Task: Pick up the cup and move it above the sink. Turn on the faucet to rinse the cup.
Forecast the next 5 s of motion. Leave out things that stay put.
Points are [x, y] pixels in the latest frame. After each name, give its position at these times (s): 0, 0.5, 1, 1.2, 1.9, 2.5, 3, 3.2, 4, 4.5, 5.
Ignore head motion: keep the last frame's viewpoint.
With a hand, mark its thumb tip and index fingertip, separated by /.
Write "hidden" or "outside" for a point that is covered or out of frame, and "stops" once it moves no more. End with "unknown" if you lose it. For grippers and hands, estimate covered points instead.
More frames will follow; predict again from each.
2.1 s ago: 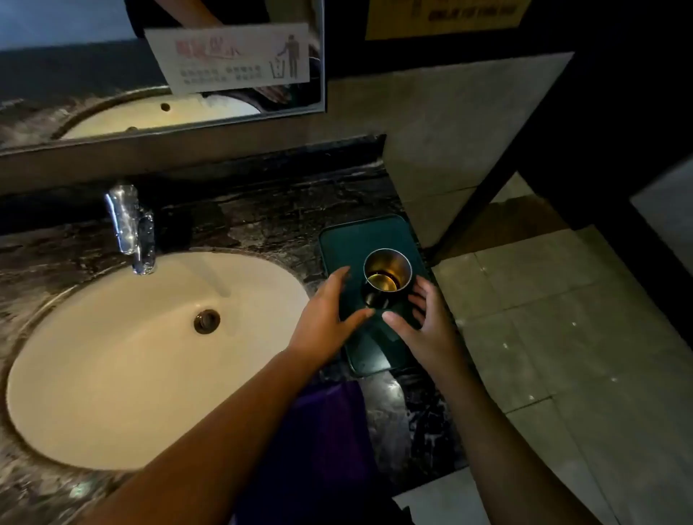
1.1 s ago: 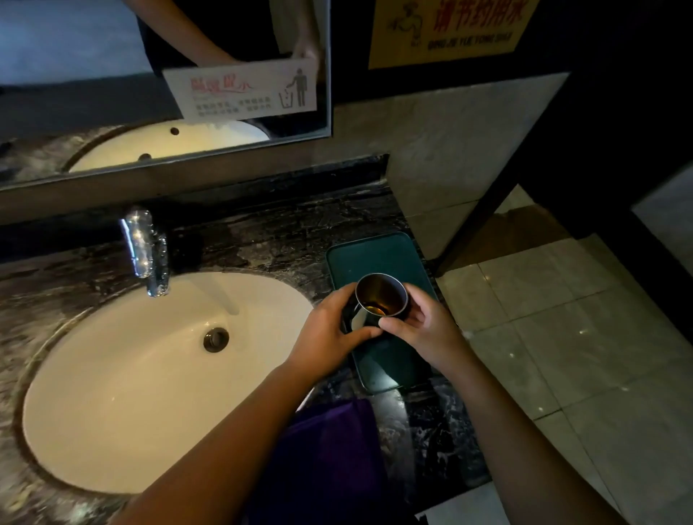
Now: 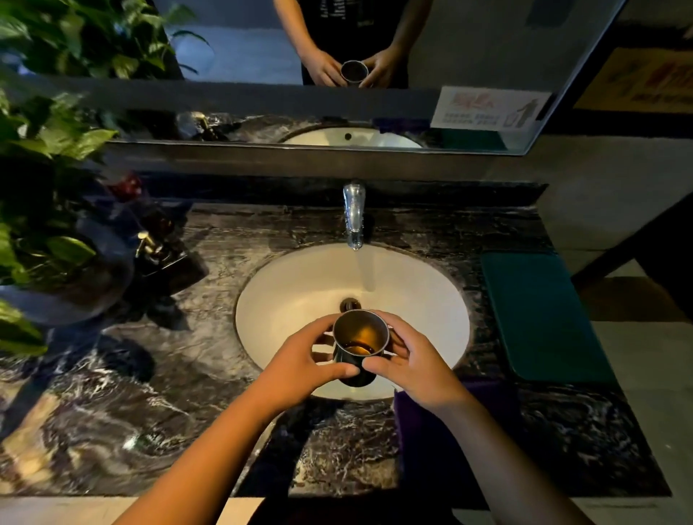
dark green metal cup: [360, 341] [353, 339] [354, 331] [354, 320] [347, 289] [347, 275] stops
left hand: [358, 365]/[353, 315] [351, 363]/[347, 315] [354, 356]/[348, 314] [352, 343]/[347, 304] [353, 301]/[348, 273] [350, 291]/[344, 263] [354, 291]/[346, 265] [352, 290]/[346, 263] [355, 289]/[348, 261] [353, 283]/[344, 258] [354, 279]/[350, 259]
right hand: [361, 362]/[365, 316] [352, 356]/[357, 314] [353, 348]/[357, 306] [355, 336]/[357, 298] [351, 292]/[354, 278] [358, 215]/[352, 230] [357, 219]/[350, 236] [357, 216]/[352, 232] [357, 205]/[356, 222] [374, 228]/[372, 240] [350, 268]/[350, 263]

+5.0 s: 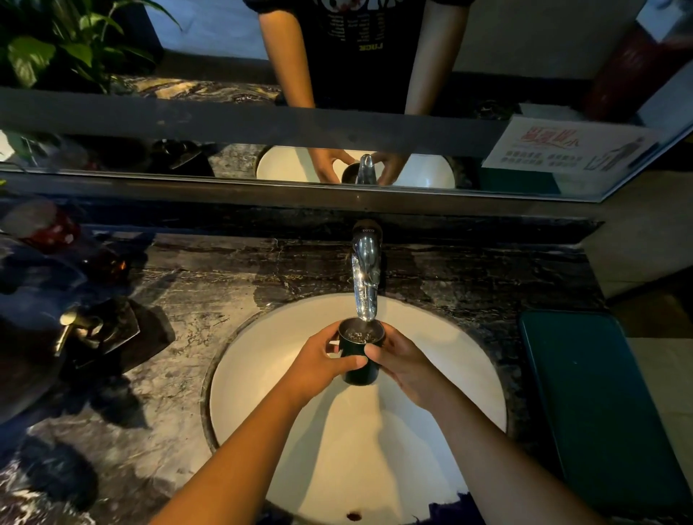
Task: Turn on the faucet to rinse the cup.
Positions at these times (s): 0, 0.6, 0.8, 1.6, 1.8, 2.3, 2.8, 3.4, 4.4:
dark green metal cup: [360, 349] [359, 344] [360, 343] [363, 336] [363, 334] [369, 340] [373, 340] [372, 340] [380, 348]
left hand: [364, 355]/[359, 322] [353, 333]/[356, 316] [350, 340]/[358, 316] [340, 336]/[350, 326] [340, 337]/[349, 327] [335, 343]/[350, 337] [333, 342]/[343, 338] [342, 339]/[345, 334] [342, 339]/[349, 336]
right hand: [360, 349]/[358, 327] [353, 347]/[355, 322] [356, 350]/[360, 318] [353, 346]/[363, 311] [351, 348]/[360, 313] [355, 355]/[361, 324] [359, 356]/[367, 322] stops

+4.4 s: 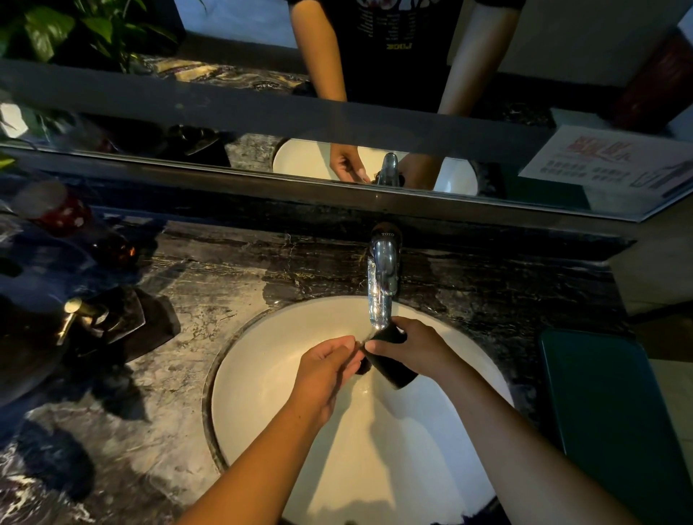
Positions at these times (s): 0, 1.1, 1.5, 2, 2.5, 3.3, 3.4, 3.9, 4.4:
dark green metal cup: [390, 356] [390, 361] [382, 370] [397, 359] [401, 354] [391, 359] [386, 360] [370, 344] [371, 353]
left hand: [352, 344]/[359, 341] [360, 354]/[360, 343] [364, 349]/[371, 347] [369, 343]/[381, 345] [375, 352]/[382, 342] [370, 354]/[375, 341] [368, 354]/[372, 340] [347, 344]/[357, 326] [346, 342]/[358, 334]
right hand: [366, 343]/[377, 326] [372, 338]/[374, 337] [369, 344]/[370, 344] [377, 337]/[376, 333] [377, 344]/[375, 330] [371, 353]/[376, 335] [371, 358]/[377, 337] [359, 364]/[373, 329] [358, 369]/[369, 333]

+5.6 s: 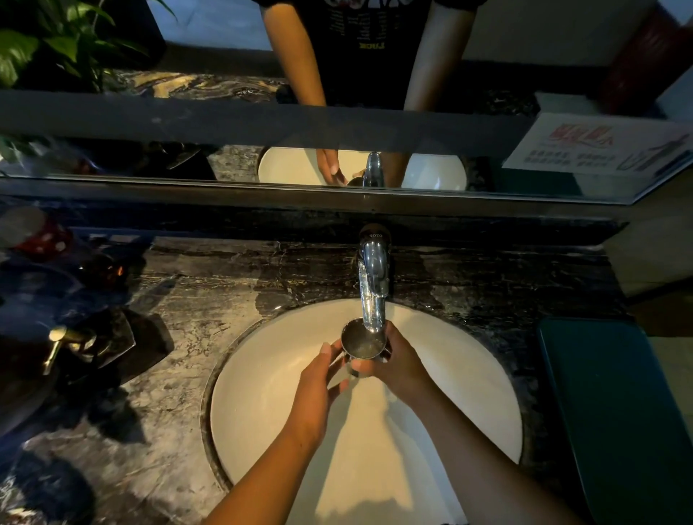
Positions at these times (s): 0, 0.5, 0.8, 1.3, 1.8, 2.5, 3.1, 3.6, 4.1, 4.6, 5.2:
dark green metal cup: [365, 345] [371, 349] [370, 349] [371, 381] [367, 421] [379, 424] [371, 387] [360, 355] [364, 364] [363, 369] [364, 362]
left hand: [329, 345]/[353, 341] [334, 351]/[359, 350] [332, 348]/[356, 347] [335, 350]/[364, 355] [325, 379]/[360, 395] [326, 385]/[359, 406] [351, 367]/[365, 374] [348, 338]/[364, 343] [365, 333]/[372, 354] [345, 342]/[371, 351] [337, 334]/[368, 342]
right hand: [353, 368]/[361, 329] [362, 370]/[368, 334] [361, 368]/[366, 330] [358, 376]/[363, 354] [359, 394]/[365, 393] [374, 387]/[371, 398] [359, 348]/[357, 366] [359, 326]/[354, 337] [357, 330]/[351, 345] [366, 332]/[352, 347] [377, 331]/[358, 339]

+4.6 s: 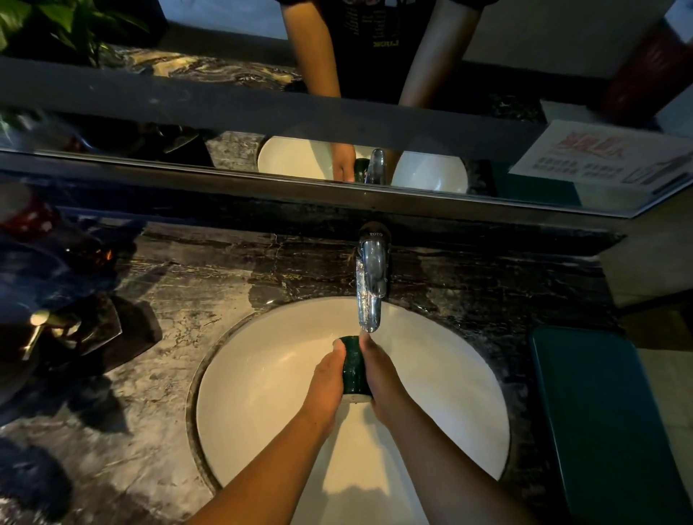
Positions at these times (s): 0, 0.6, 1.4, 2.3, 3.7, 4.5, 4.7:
left hand: [338, 339]/[364, 350] [330, 332]/[361, 341] [350, 328]/[363, 350] [345, 324]/[362, 342] [338, 330]/[364, 345] [351, 326]/[364, 350] [338, 328]/[362, 345]
right hand: [359, 330]/[344, 345] [371, 331]/[351, 338] [362, 329]/[349, 341] [345, 329]/[342, 341] [350, 329]/[353, 336] [346, 324]/[346, 332] [368, 329]/[352, 331]

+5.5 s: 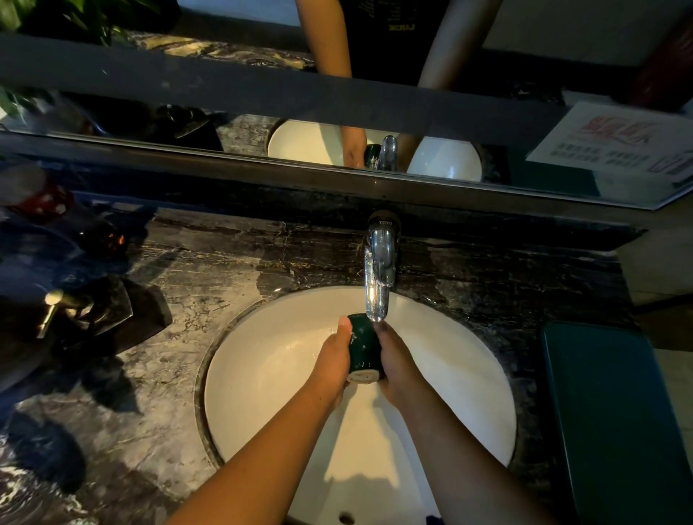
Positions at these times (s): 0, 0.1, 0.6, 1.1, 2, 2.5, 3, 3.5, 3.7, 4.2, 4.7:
dark green metal cup: [364, 347] [365, 349] [353, 332] [341, 333] [342, 323] [339, 322] [339, 331] [339, 327] [348, 332] [351, 333] [348, 328]
left hand: [345, 315]/[369, 333] [346, 316]/[374, 334] [343, 323]/[352, 335] [337, 327]/[336, 325] [335, 320]/[334, 317] [333, 320]/[331, 317] [332, 325]/[332, 324] [332, 321]/[331, 321] [340, 326]/[338, 324] stops
right hand: [371, 319]/[360, 321] [378, 320]/[362, 321] [391, 327]/[370, 325] [403, 323]/[357, 323] [397, 313]/[351, 314] [392, 315]/[348, 317] [396, 319]/[350, 322] [396, 323]/[353, 321] [409, 313]/[364, 316] [407, 315]/[360, 318] [404, 318]/[358, 322]

